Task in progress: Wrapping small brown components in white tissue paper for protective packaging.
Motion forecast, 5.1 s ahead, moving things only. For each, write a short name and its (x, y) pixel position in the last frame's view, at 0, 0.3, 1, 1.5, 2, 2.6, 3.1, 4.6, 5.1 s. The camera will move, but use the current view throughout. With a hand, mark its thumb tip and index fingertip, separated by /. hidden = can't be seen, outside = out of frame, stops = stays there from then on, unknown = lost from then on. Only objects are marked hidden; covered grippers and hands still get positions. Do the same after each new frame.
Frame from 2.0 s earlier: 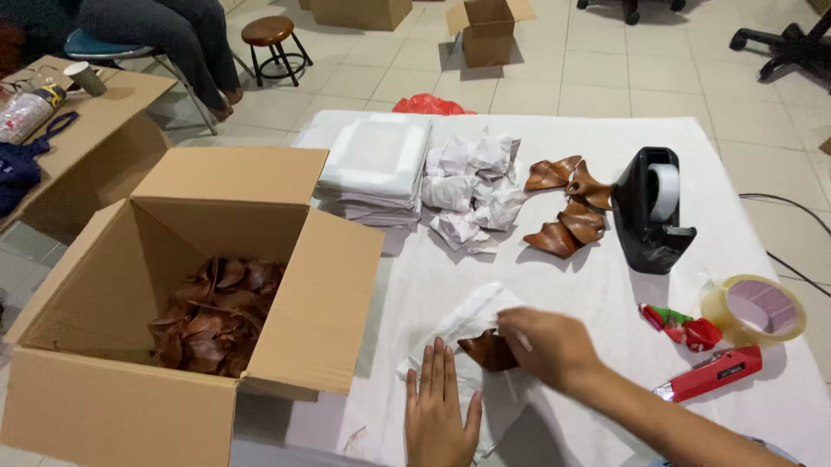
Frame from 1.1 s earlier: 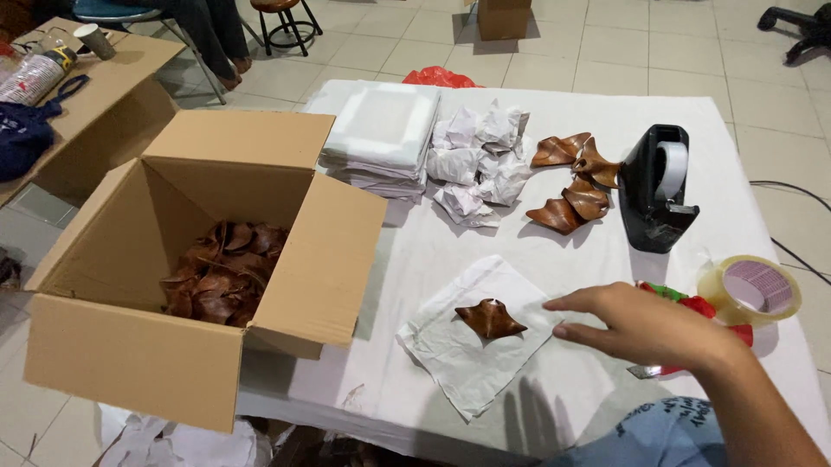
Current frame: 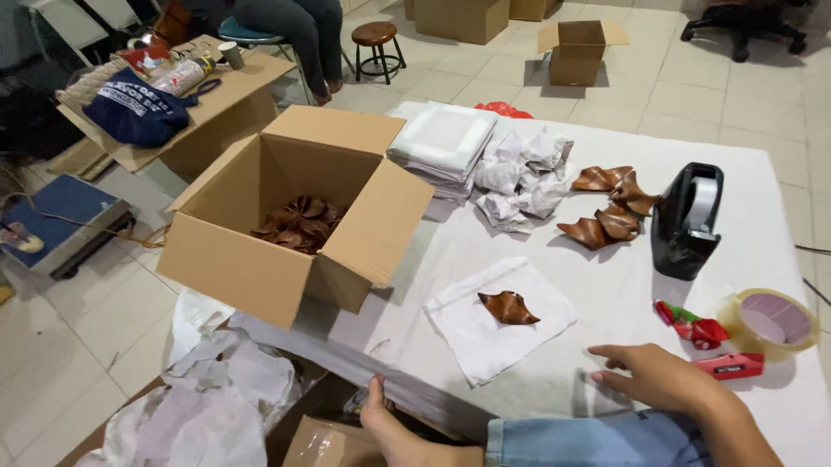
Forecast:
small brown ray-shaped component: (508, 307) (508, 307) (508, 307) (508, 307) (508, 307) (510, 292) (505, 284) (517, 303) hidden
white tissue paper sheet: (495, 330) (495, 330) (495, 330) (495, 330) (485, 308) (500, 317) (498, 307) (517, 280) (514, 280)
left hand: (378, 373)/(381, 387) (373, 378)/(380, 375) (355, 332)/(381, 320) (440, 384)/(465, 369) (448, 351)/(438, 335) (465, 322)/(479, 275) (473, 335)/(481, 263) (490, 298)/(510, 299) (506, 286)/(507, 281)
right hand: (594, 374)/(588, 349) (594, 376)/(590, 352) (538, 349)/(534, 305) (539, 360)/(519, 304) (531, 363)/(516, 310) (541, 312)/(535, 297) (524, 325)/(497, 285) (507, 338)/(506, 336) (518, 294)/(519, 295)

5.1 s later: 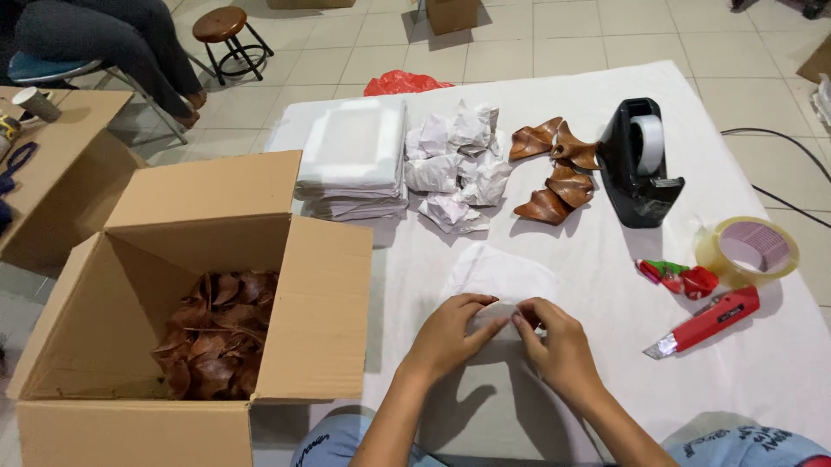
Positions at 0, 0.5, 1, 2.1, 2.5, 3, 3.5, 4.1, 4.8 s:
white tissue paper sheet: (500, 296) (498, 297) (500, 295) (500, 301) (502, 304) (500, 304) (482, 315) (483, 302) (482, 309)
left hand: (503, 322)/(497, 306) (482, 327)/(481, 307) (484, 331)/(491, 307) (486, 341)/(491, 312) (486, 339)/(488, 310) (487, 340)/(488, 310) (472, 336)/(476, 321) (480, 335)/(474, 338) (470, 299)/(452, 297)
right hand: (516, 319)/(515, 318) (515, 309)/(513, 305) (508, 318)/(505, 313) (502, 323)/(507, 322) (531, 308)/(551, 275) (539, 299)/(540, 300) (495, 354)/(486, 348) (491, 352)/(484, 335) (480, 348)/(472, 325)

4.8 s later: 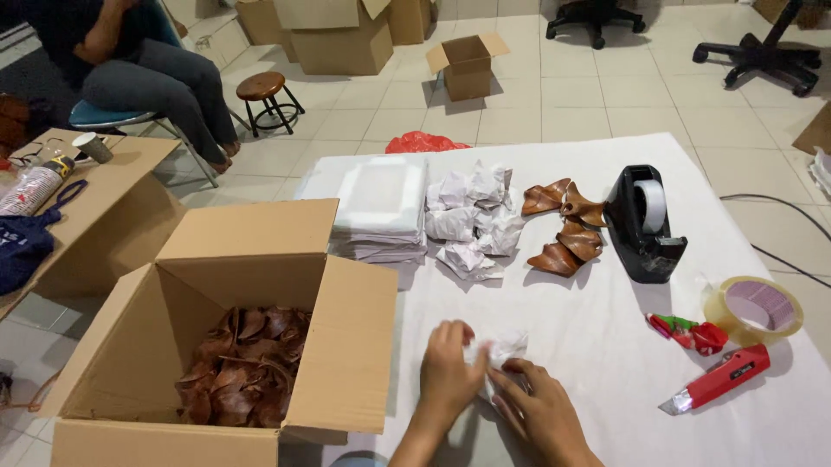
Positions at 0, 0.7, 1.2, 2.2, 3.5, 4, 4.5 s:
white tissue paper sheet: (499, 355) (503, 375) (498, 373) (505, 368) (511, 368) (493, 374) (488, 379)
left hand: (487, 344)/(470, 342) (489, 386)/(486, 368) (468, 373)/(474, 366) (496, 395)/(497, 358) (495, 407)/(490, 355) (485, 414)/(488, 355) (472, 408)/(477, 346)
right hand: (496, 395)/(489, 371) (511, 384)/(503, 368) (498, 398)/(513, 359) (501, 404)/(513, 352) (536, 362)/(558, 334) (504, 402)/(497, 376) (496, 408)/(494, 409)

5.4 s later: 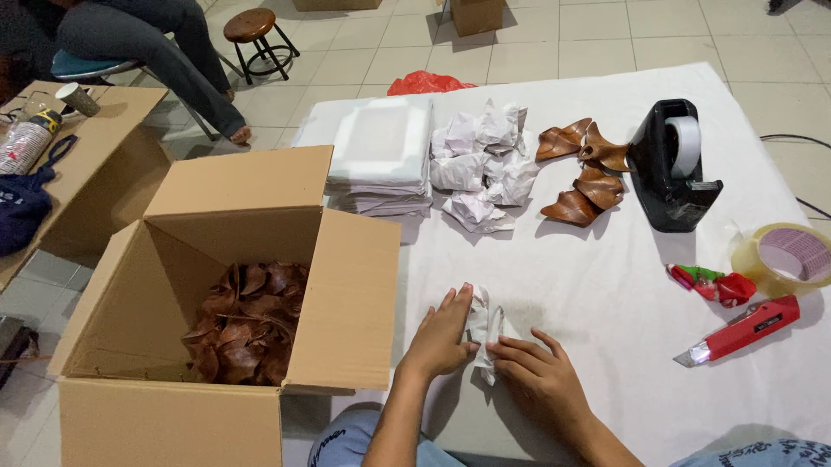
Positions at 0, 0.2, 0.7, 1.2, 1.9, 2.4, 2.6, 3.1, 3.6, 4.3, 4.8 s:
white tissue paper sheet: (487, 331) (488, 331) (493, 320) (521, 319) (523, 349) (512, 344) (507, 334) (508, 315) (523, 329) (530, 323) (529, 324)
left hand: (475, 350)/(469, 289) (477, 347)/(462, 295) (500, 334)/(491, 336) (503, 345)/(505, 320) (513, 350)/(520, 335) (503, 344)/(509, 326) (498, 334)/(503, 316) (495, 321)/(498, 299) (505, 336)/(521, 310) (500, 335)/(523, 312) (506, 325)/(508, 295)
right hand: (503, 366)/(495, 368) (499, 369)/(495, 368) (517, 376)/(485, 363) (544, 323)/(560, 284) (540, 332)/(535, 312) (544, 344)/(521, 315) (523, 347)/(518, 311) (535, 328)/(528, 309) (549, 321)/(573, 309) (560, 302)/(534, 305) (545, 320)/(530, 331)

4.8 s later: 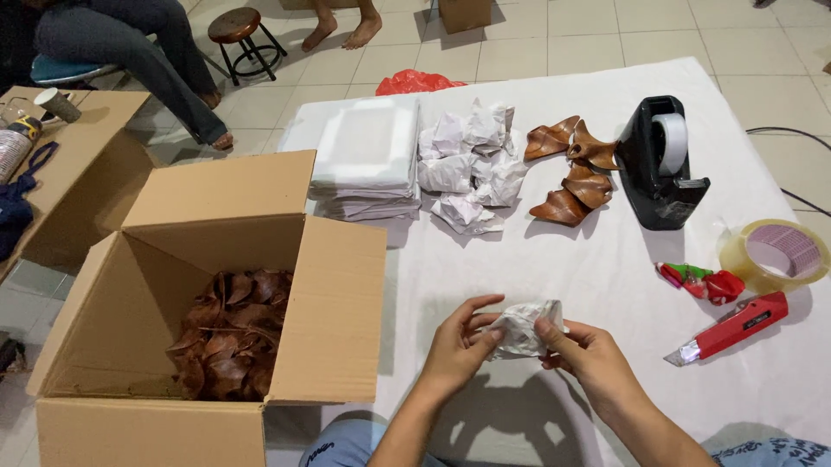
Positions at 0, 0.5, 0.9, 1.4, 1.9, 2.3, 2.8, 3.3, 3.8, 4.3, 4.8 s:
white tissue paper sheet: (525, 330) (523, 332) (522, 332) (517, 331) (519, 332) (515, 328) (513, 325) (511, 327) (511, 327) (508, 314) (517, 318)
strip of clear tape: hidden hidden hidden hidden hidden (702, 180) (692, 189) (686, 190) (712, 203) (524, 311) hidden
left hand: (501, 332)/(502, 300) (518, 324)/(521, 331) (516, 326)/(517, 335) (509, 321)/(514, 332) (510, 321)/(512, 334) (509, 317)/(512, 329) (505, 315)/(509, 322) (505, 316)/(507, 325) (502, 318)/(503, 330) (501, 303)/(501, 306) (511, 317)/(510, 308)
right hand: (540, 324)/(526, 336) (530, 328)/(522, 333) (530, 335)/(524, 330) (745, 173)/(725, 193) (688, 161)/(707, 156) (717, 173)/(736, 173) (692, 190)/(693, 203) (690, 194)/(697, 203) (716, 201)/(727, 212) (523, 314)/(539, 301) (512, 323)/(540, 322)

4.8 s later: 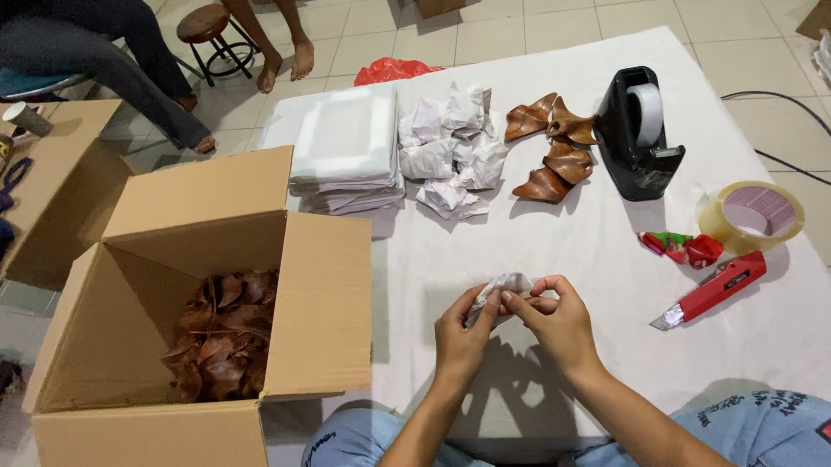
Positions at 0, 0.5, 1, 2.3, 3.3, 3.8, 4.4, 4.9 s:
white tissue paper sheet: (503, 292) (498, 294) (485, 294) (504, 285) (476, 143) stops
left hand: (497, 292)/(496, 284) (490, 291)/(492, 288) (466, 286)/(472, 287) (408, 284)/(427, 280) (514, 347)/(488, 289) (486, 312)/(477, 323) (493, 334)/(477, 325) (526, 403)/(493, 373)
right hand: (498, 297)/(525, 294) (497, 301)/(526, 307) (487, 323)/(515, 292) (511, 294)/(522, 282) (491, 152)/(496, 143) (480, 283)/(476, 241) (489, 445)/(468, 379) (482, 432)/(451, 403)

